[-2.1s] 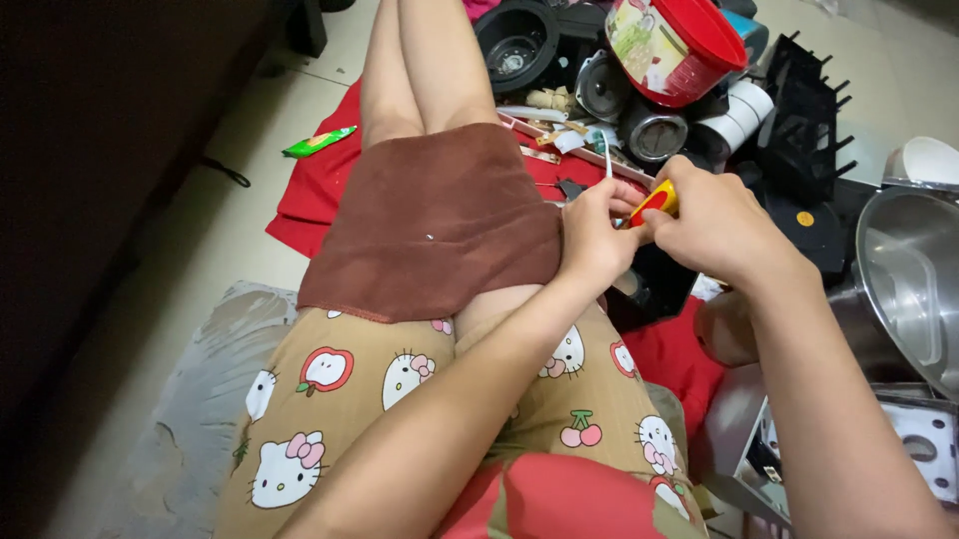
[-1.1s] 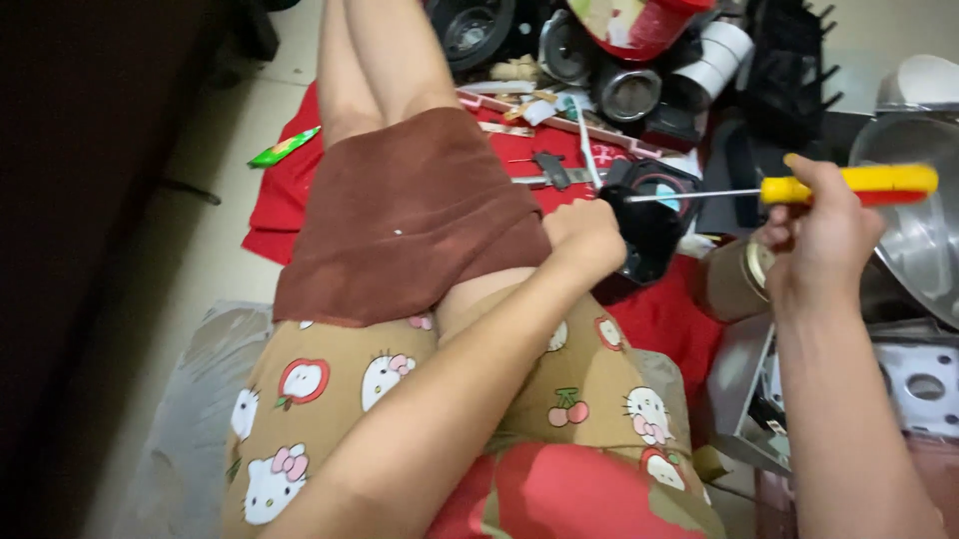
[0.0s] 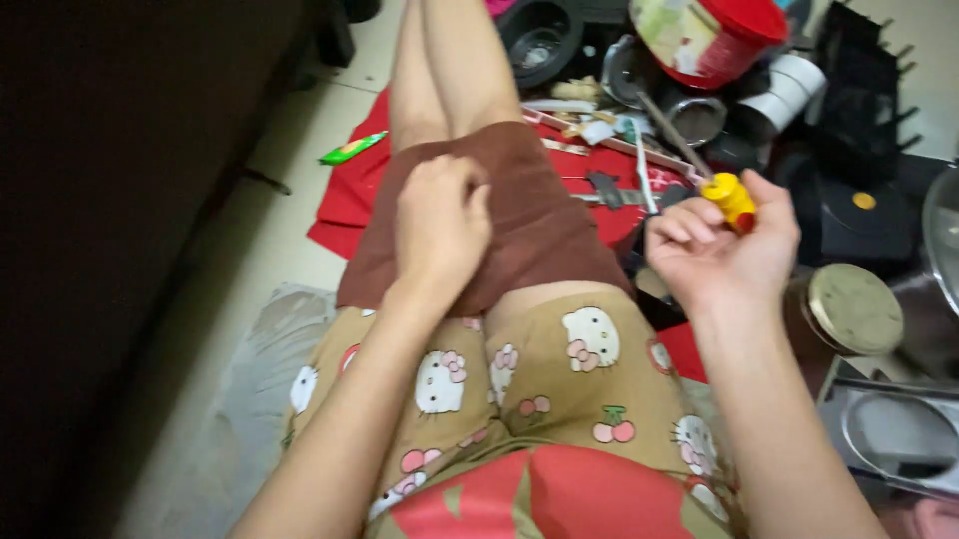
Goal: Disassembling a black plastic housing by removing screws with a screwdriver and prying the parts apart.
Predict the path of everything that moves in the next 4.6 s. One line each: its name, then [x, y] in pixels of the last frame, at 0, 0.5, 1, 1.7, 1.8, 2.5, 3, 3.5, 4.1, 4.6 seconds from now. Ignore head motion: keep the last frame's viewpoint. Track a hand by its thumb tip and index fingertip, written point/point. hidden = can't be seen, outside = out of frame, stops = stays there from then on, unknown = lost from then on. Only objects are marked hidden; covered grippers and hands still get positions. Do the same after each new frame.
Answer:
yellow-handled screwdriver: [719, 189] [574, 178] [569, 182] [534, 190] [532, 190] [529, 193] [525, 195] stops
left hand: [480, 195]/[480, 189] [444, 236]/[432, 229] [446, 240]/[440, 239] [375, 189]/[372, 187] [381, 193]/[378, 190] [383, 195]/[383, 194] [380, 193]/[379, 190] stops
right hand: [750, 176]/[735, 190] [602, 151]/[578, 176] [604, 155]/[573, 175] [539, 165]/[544, 177] [535, 166]/[545, 174] [529, 171]/[543, 174] [523, 178]/[534, 184] [523, 180]/[533, 181] [526, 180]/[537, 175] [517, 192]/[522, 181]

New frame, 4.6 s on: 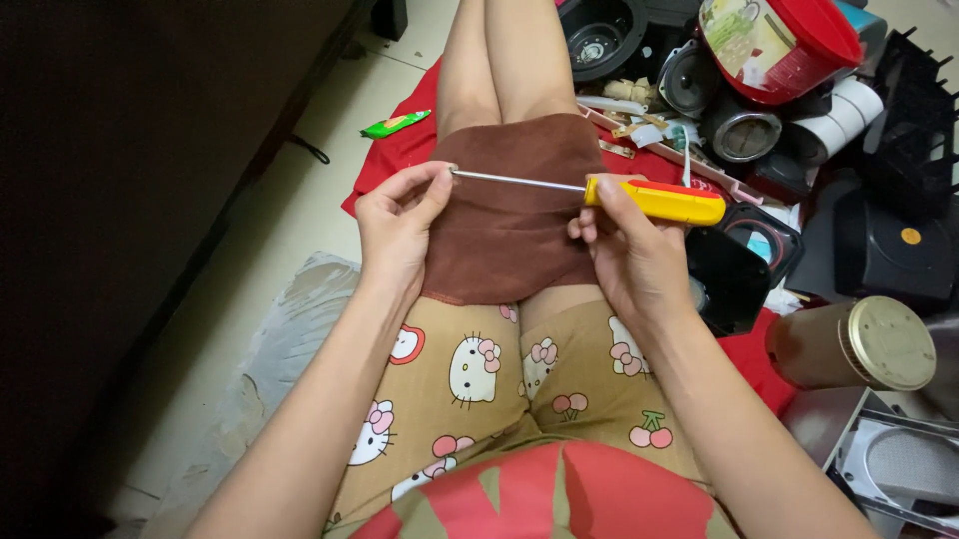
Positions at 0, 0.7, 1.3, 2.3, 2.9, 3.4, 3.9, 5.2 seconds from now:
yellow-handled screwdriver: [602, 190] [616, 178] [756, 183] [799, 302] [793, 299] [775, 276] [764, 266] [725, 231]
black plastic housing: [725, 280] [725, 280] [725, 280] [715, 278] [719, 277] [717, 276] [718, 275] [706, 276]
small metal screw: [453, 171] [462, 130] [601, 119] hidden hidden hidden hidden hidden
left hand: [452, 171]/[446, 160] [470, 154]/[472, 156] [656, 141]/[650, 148] [708, 350]/[712, 325] [702, 355]/[717, 330] [698, 358]/[716, 328] [705, 353]/[719, 329] [722, 346]/[718, 350]
right hand: [600, 183]/[603, 174] [626, 171]/[625, 168] [821, 171]/[821, 189] [837, 286]/[848, 302] [826, 284]/[839, 301] [801, 254]/[828, 268] [779, 245]/[824, 253] [708, 217]/[735, 221]

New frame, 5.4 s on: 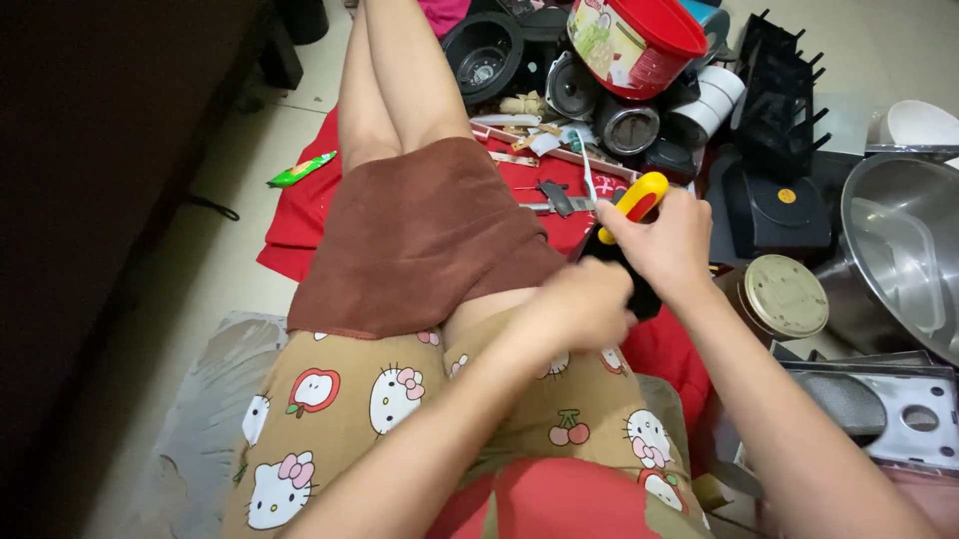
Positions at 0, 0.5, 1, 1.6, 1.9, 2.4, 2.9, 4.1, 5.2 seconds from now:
yellow-handled screwdriver: [620, 217] [621, 208] [603, 217] [596, 223] [602, 225] [601, 218] [601, 225] [600, 229] [607, 242]
left hand: [622, 322]/[607, 310] [593, 226]/[590, 183] [617, 247]/[587, 206] [620, 259]/[606, 229] [616, 258]/[603, 227] [615, 249]/[602, 222] [613, 255]/[600, 220] [599, 258]/[596, 223] [589, 283]/[581, 251]
right hand: [607, 205]/[639, 212] [608, 203]/[638, 209] [593, 183]/[634, 189] [597, 206]/[632, 210] [610, 186]/[647, 209] [605, 189]/[646, 199] [608, 209]/[631, 191] [602, 225]/[607, 200] [608, 233]/[627, 228]

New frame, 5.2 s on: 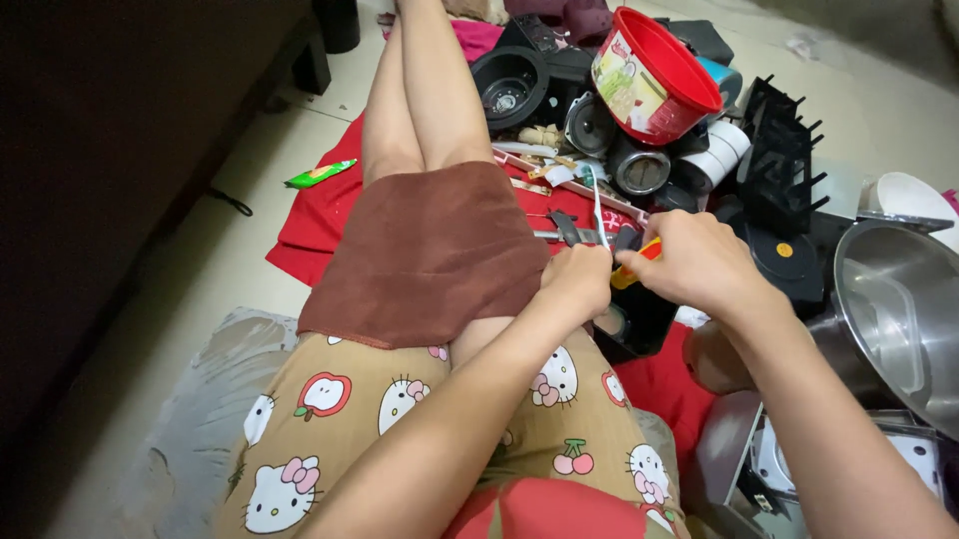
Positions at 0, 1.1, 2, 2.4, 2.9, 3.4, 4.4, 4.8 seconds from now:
yellow-handled screwdriver: [628, 273] [616, 265] [615, 265] [611, 261] [730, 241] [671, 253] [601, 245] [601, 245]
left hand: [602, 310]/[595, 278] [602, 319]/[592, 282] [594, 312]/[590, 292] [586, 311]/[592, 292] [592, 314]/[587, 298] [591, 308]/[590, 299] [592, 306]/[598, 296] [595, 306]/[603, 302]
right hand: [631, 264]/[648, 261] [608, 258]/[636, 265] [621, 273]/[649, 261] [613, 246]/[660, 257] [780, 211]/[815, 214] [694, 259]/[688, 258] [607, 314]/[623, 318] [609, 314]/[623, 324]

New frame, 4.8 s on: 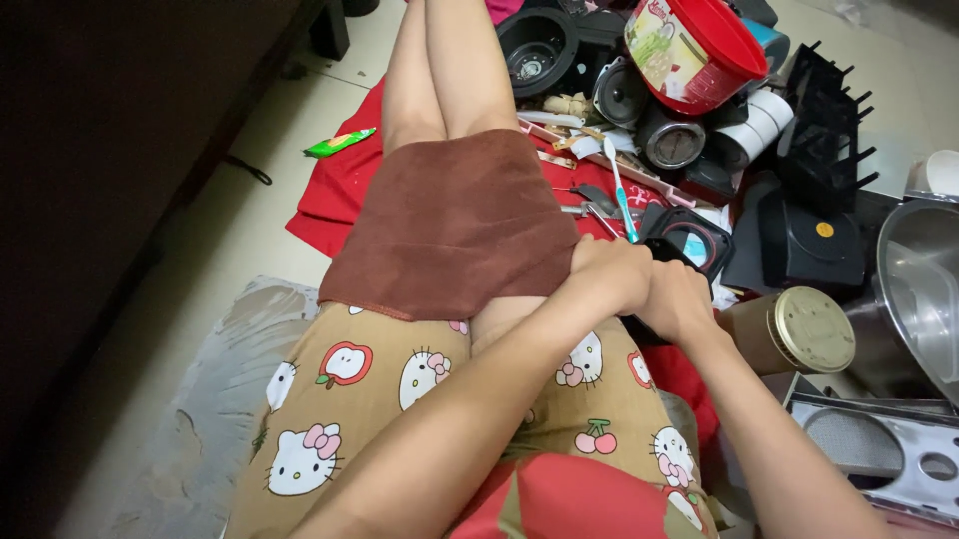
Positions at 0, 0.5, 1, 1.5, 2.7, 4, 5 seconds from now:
black plastic housing: [653, 280] [660, 285] [668, 280] [614, 74] [561, 178] [467, 218] [462, 213]
left hand: [625, 283]/[632, 279] [639, 304]/[604, 282] [428, 121]/[445, 110] [406, 22]/[411, 13] [495, 266]/[561, 115] [458, 295]/[429, 167] [450, 294]/[421, 166]
right hand: [637, 291]/[651, 303] [648, 293]/[658, 296] [667, 285]/[677, 281] [620, 96]/[639, 76] [558, 202]/[581, 186] [483, 239]/[454, 204] [446, 229]/[452, 196]

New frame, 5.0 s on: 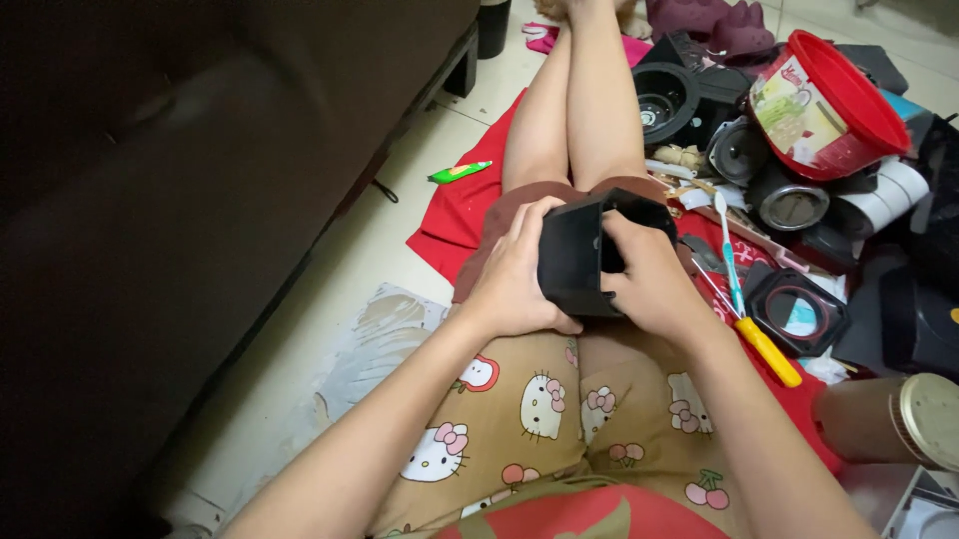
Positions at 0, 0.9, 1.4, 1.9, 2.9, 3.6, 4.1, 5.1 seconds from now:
black plastic housing: [596, 255] [594, 253] [592, 254] [594, 254] [596, 256] [594, 255] [594, 254] [640, 243]
right hand: [577, 267]/[585, 237] [574, 262]/[585, 232] [592, 271]/[589, 240] [589, 270]/[591, 240] [596, 267]/[589, 239] [592, 265]/[591, 238] [584, 264]/[589, 236] [635, 250]/[658, 244]

